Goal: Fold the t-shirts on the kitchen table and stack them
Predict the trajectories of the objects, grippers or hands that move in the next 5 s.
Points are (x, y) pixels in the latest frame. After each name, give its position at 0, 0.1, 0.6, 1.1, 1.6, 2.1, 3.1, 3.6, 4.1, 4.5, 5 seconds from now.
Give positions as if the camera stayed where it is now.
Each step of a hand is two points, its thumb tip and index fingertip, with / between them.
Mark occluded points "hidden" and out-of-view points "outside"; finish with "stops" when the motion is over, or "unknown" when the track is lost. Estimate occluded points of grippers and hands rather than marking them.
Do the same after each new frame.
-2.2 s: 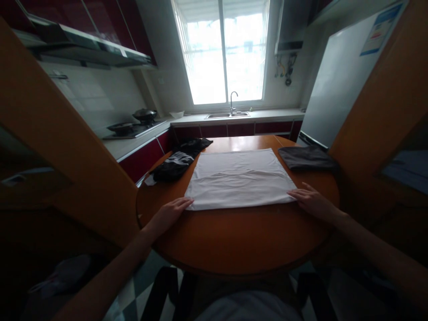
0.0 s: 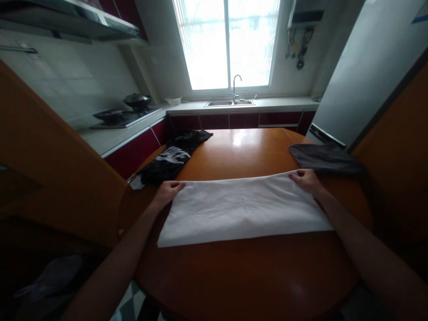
left hand: (187, 184)/(185, 187) (185, 183)/(183, 184) (245, 213)/(247, 198) (234, 194)/(233, 182) (222, 190)/(218, 178) (241, 200)/(240, 187) (239, 196)/(239, 186) (239, 195)/(238, 185) (240, 197)/(239, 186) (229, 194)/(228, 183) (212, 191)/(211, 181)
right hand: (287, 175)/(291, 179) (289, 176)/(293, 177) (245, 215)/(243, 196) (259, 190)/(261, 178) (271, 184)/(275, 172) (247, 197)/(248, 185) (245, 205)/(246, 189) (296, 202)/(297, 189) (244, 193)/(243, 180) (248, 190)/(250, 179) (250, 189)/(250, 179)

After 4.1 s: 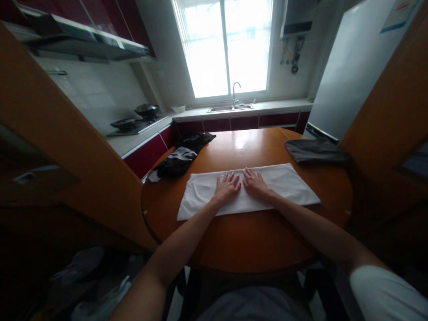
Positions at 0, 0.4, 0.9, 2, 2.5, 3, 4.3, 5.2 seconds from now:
white t-shirt: (243, 192) (243, 192) (243, 192) (243, 192) (243, 192) (243, 192) hidden (227, 188)
left hand: (240, 184)/(239, 176) (231, 183)/(230, 174) (217, 180)/(215, 173) (235, 185)/(235, 177) (227, 179)/(222, 170) (250, 181)/(250, 173) (250, 182)/(250, 175) (253, 176)/(256, 170)
right hand: (244, 180)/(243, 171) (248, 179)/(249, 170) (249, 177)/(249, 170) (277, 168)/(280, 162) (271, 169)/(273, 161) (251, 178)/(250, 170) unknown

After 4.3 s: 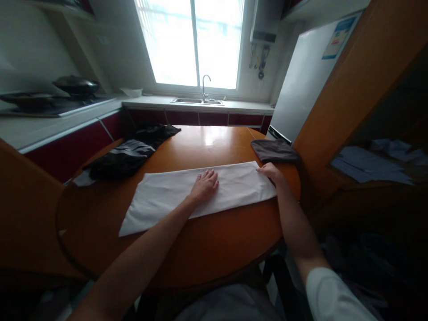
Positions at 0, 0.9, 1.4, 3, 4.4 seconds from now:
white t-shirt: hidden (191, 192) (185, 193) (187, 195) (173, 199)
left hand: (217, 182)/(218, 175) (221, 176)/(224, 170) (223, 181)/(227, 168) (201, 185)/(205, 179) (145, 198)/(144, 183)

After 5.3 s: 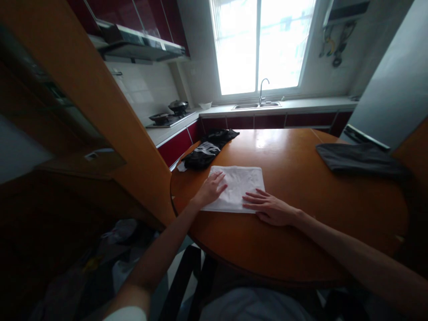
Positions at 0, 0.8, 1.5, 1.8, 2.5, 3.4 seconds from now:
left hand: (225, 185)/(225, 176) (230, 173)/(229, 167) (218, 170)/(220, 166) (218, 169)/(221, 167) (223, 170)/(226, 165) (225, 171)/(226, 166)
right hand: (260, 214)/(242, 208) (258, 214)/(244, 208) (239, 189)/(238, 180) (248, 214)/(239, 202) (250, 203)/(242, 197) (256, 169)/(259, 163)

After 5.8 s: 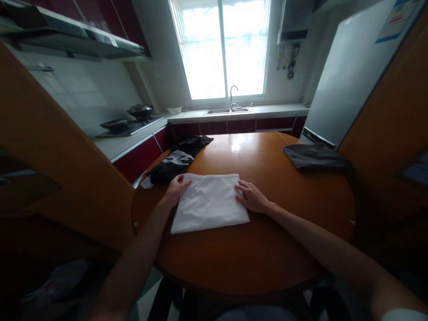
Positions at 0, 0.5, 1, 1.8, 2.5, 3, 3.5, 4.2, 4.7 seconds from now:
white t-shirt: (210, 201) (208, 186) (253, 155) (336, 136) (314, 147) (309, 151) (314, 154) stops
left hand: (192, 178)/(187, 175) (189, 166)/(177, 149) (219, 146)/(211, 131) (306, 129)/(303, 124) (290, 137)/(288, 137) (287, 141)/(284, 135) (309, 153)/(303, 146) (268, 164)/(265, 159) (223, 176)/(223, 171)
right hand: (237, 197)/(235, 187) (237, 172)/(234, 170) (283, 143)/(279, 145) (360, 118)/(358, 121) (326, 132)/(325, 134) (321, 138)/(321, 136) (311, 139)/(312, 139) (291, 149)/(288, 144) (251, 173)/(252, 167)

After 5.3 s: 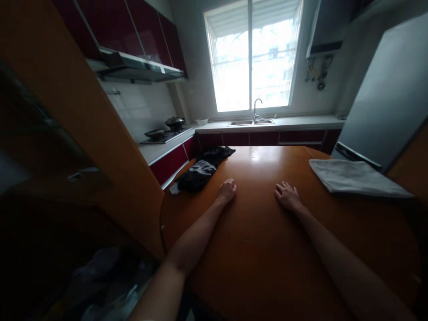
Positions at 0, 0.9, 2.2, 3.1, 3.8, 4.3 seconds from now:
black t-shirt with white print: (205, 165) (221, 164) (245, 180) (246, 184) (263, 182) (264, 187)
left hand: (235, 185)/(235, 181) (230, 177)/(232, 174) (237, 184)/(238, 181) (221, 179)/(221, 173) (245, 189)/(251, 188) (247, 185)/(249, 185)
right hand: (276, 191)/(277, 185) (276, 191)/(277, 185) (276, 187)/(270, 182) (273, 200)/(266, 201) (273, 185)/(268, 181) (272, 193)/(266, 188)

